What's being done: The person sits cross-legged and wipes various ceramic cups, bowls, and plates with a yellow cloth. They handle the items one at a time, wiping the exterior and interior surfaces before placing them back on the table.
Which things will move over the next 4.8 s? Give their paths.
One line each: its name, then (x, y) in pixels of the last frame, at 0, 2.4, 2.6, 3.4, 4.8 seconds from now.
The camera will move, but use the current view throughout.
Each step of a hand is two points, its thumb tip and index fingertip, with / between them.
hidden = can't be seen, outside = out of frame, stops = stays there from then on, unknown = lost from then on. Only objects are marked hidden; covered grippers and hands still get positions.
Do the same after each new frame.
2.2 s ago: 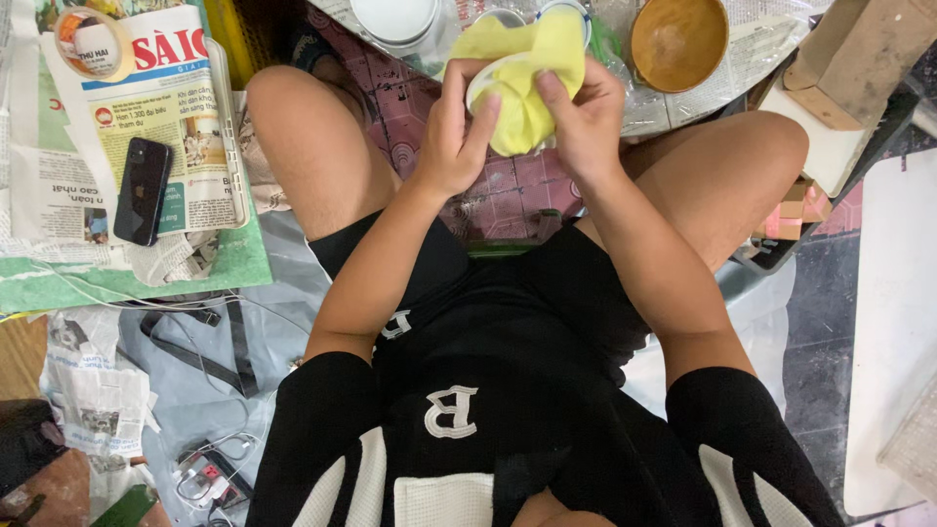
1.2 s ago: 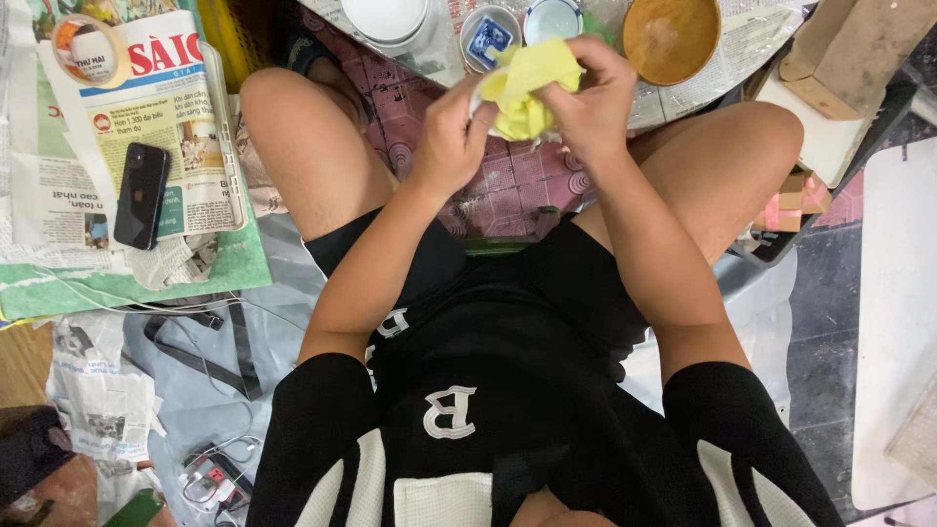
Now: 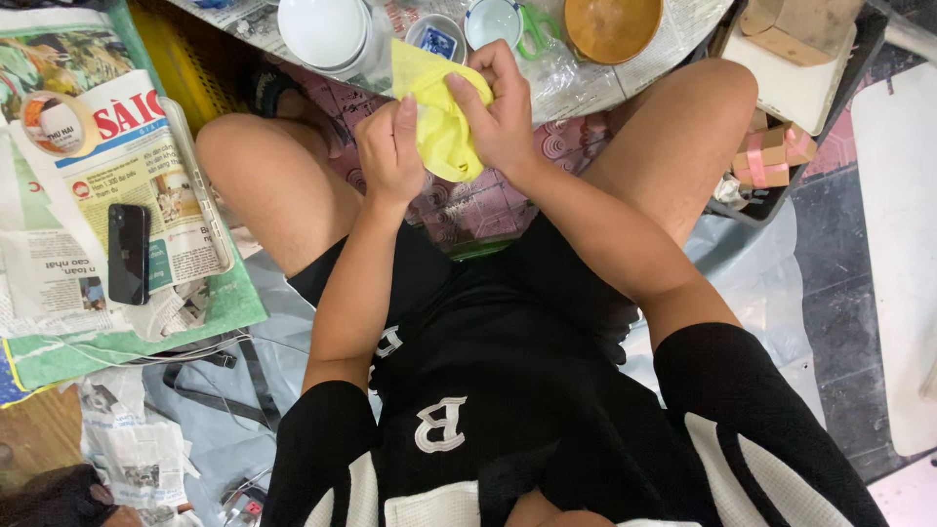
yellow cloth: (442, 114) (800, 1) (808, 2) (551, 25) (419, 149)
small shallow white bowl: (436, 129) (599, 28) stops
tall cream cup with blue print: hidden outside outside (400, 125) (383, 142)
left hand: (407, 97)/(413, 125) outside unknown
right hand: (453, 79)/(471, 73) outside outside outside (421, 138)/(414, 154)

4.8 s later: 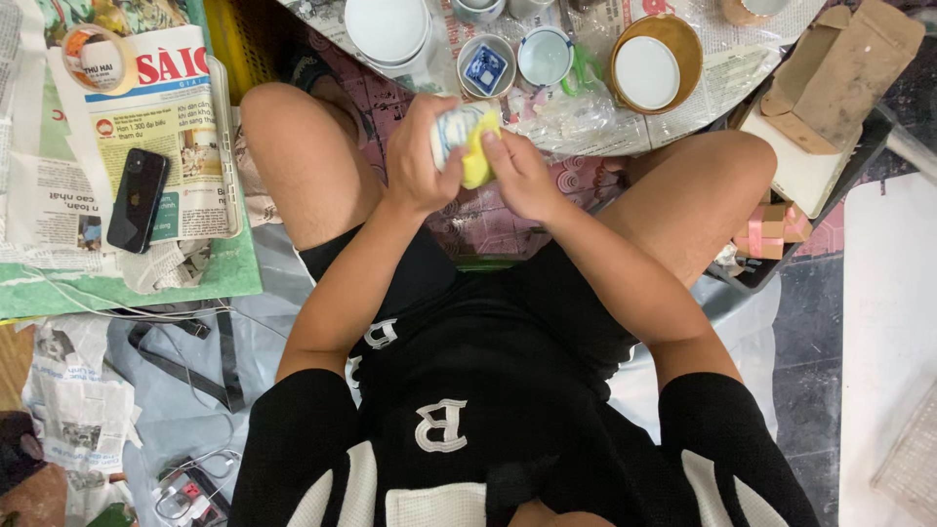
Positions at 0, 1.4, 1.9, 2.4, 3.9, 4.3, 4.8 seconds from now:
yellow cloth: (479, 149) (510, 122) (502, 122) (502, 117) (519, 134) (495, 170) (504, 157)
tall cream cup with blue print: (460, 133) (487, 107) (484, 116) (482, 104) (486, 140) (471, 181) (485, 165)
black smartphone: (138, 201) (138, 201) (138, 201) (138, 201) (138, 201) (159, 175) (168, 167)
left hand: (465, 137)/(451, 102) (486, 155)/(468, 76) (446, 105)/(489, 108) (480, 139)/(473, 83) (460, 151)/(479, 109) (193, 180)/(123, 169) (177, 184)/(130, 173)
right hand: (485, 139)/(472, 154) (525, 105)/(509, 123) (497, 143)/(502, 129) (506, 129)/(503, 127) (527, 147)/(526, 116) (505, 154)/(497, 160) (512, 136)/(501, 137)

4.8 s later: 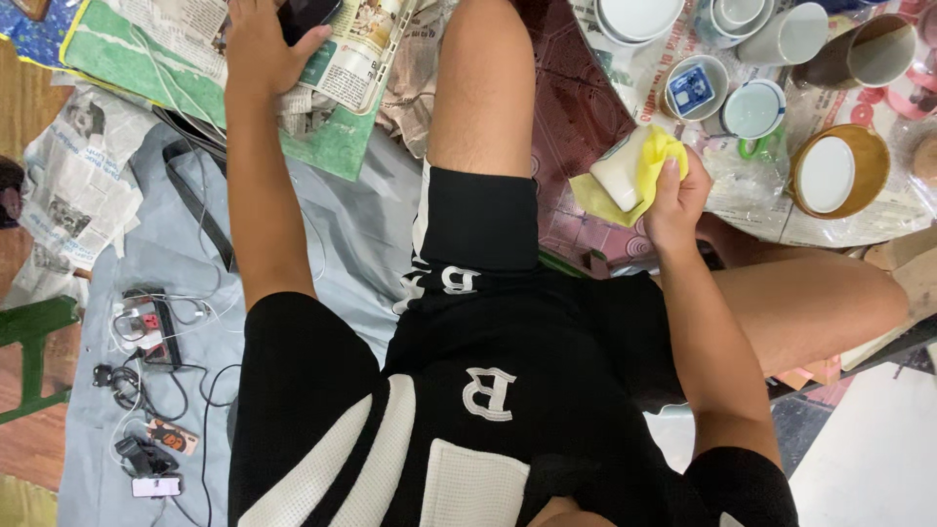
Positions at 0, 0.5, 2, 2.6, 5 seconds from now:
yellow cloth: (647, 173) (641, 177) (626, 166) (657, 165) outside
tall cream cup with blue print: (624, 171) (617, 173) (620, 140) (635, 156) hidden
black smartphone: (305, 12) (265, 5) (297, 17) stops
left hand: (317, 34)/outside outside (599, 152)/(610, 111) (623, 190)/(632, 157) unknown
right hand: (671, 158)/(652, 154) (662, 159)/(644, 161) (626, 175)/(628, 172) (675, 154)/(650, 171) outside

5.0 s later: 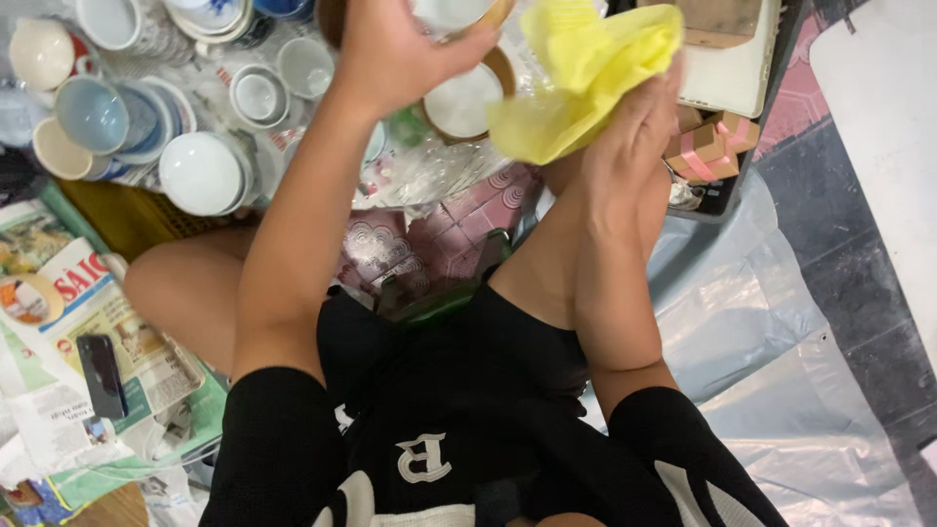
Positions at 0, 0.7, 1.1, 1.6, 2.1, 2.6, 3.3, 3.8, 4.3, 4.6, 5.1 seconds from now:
yellow cloth: (586, 76) (263, 261) (286, 259) (310, 257) (331, 255) (341, 248) (364, 162) (266, 267) (281, 254) (321, 224) (282, 254)
orange patterned teacup with white interior: hidden (268, 271) (280, 289) (281, 299) (270, 290) (291, 276) (196, 282) (218, 266) (206, 292) (166, 356) (227, 275)
right hand: (660, 78)/(654, 42) (309, 295)/(295, 283) (333, 271)/(311, 265) (339, 249)/(312, 232) (349, 269)/(321, 260) (352, 255)/(324, 242) (396, 174)/(389, 143) (302, 286)/(293, 263) (297, 267)/(296, 251) (333, 240)/(319, 219) (297, 281)/(294, 253)

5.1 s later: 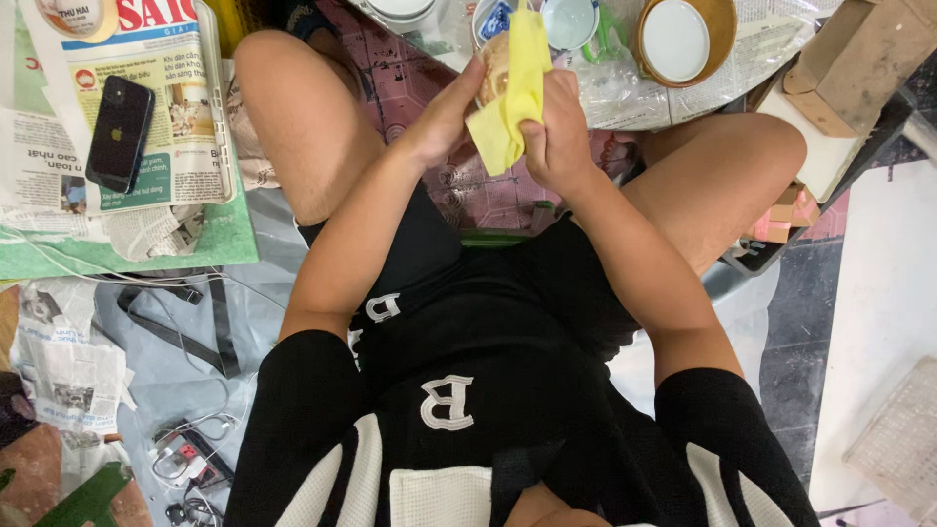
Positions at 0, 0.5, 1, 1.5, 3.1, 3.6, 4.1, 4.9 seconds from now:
yellow cloth: (512, 91) (517, 84) (528, 87) (518, 92) (810, 96) (824, 82) (827, 94) (558, 77)
orange patterned teacup with white interior: (495, 70) (501, 57) (522, 65) (506, 86) outside outside stops
left hand: (473, 64)/(520, 66) (508, 110)/(500, 29) (537, 126)/(525, 34) (477, 72)/(520, 79) (717, 34)/(709, 6) unknown
right hand: (521, 121)/(511, 99) (532, 95)/(515, 81) (544, 108)/(528, 77) (539, 127)/(520, 103) (858, 101)/(823, 109) (866, 98)/(826, 101) (880, 100)/(846, 94) (554, 97)/(562, 75)

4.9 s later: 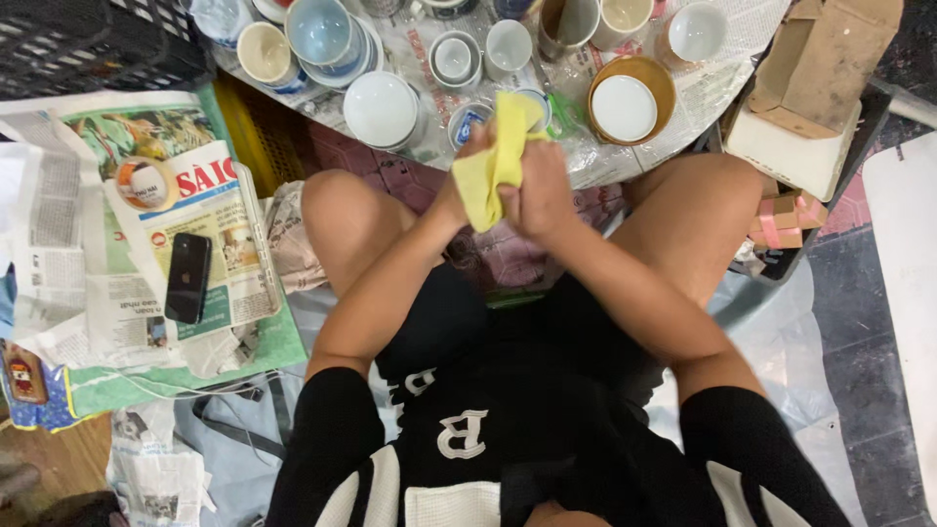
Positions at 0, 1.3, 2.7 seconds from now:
yellow cloth: (498, 161) (518, 119) (506, 135)
orange patterned teacup with white interior: (483, 149) (505, 110) (503, 111)
left hand: (491, 133)/(524, 116) (493, 104)/(530, 92) (486, 86)/(530, 97)
right hand: (497, 177)/(502, 158) (513, 145)/(511, 124) (506, 150)/(499, 124)

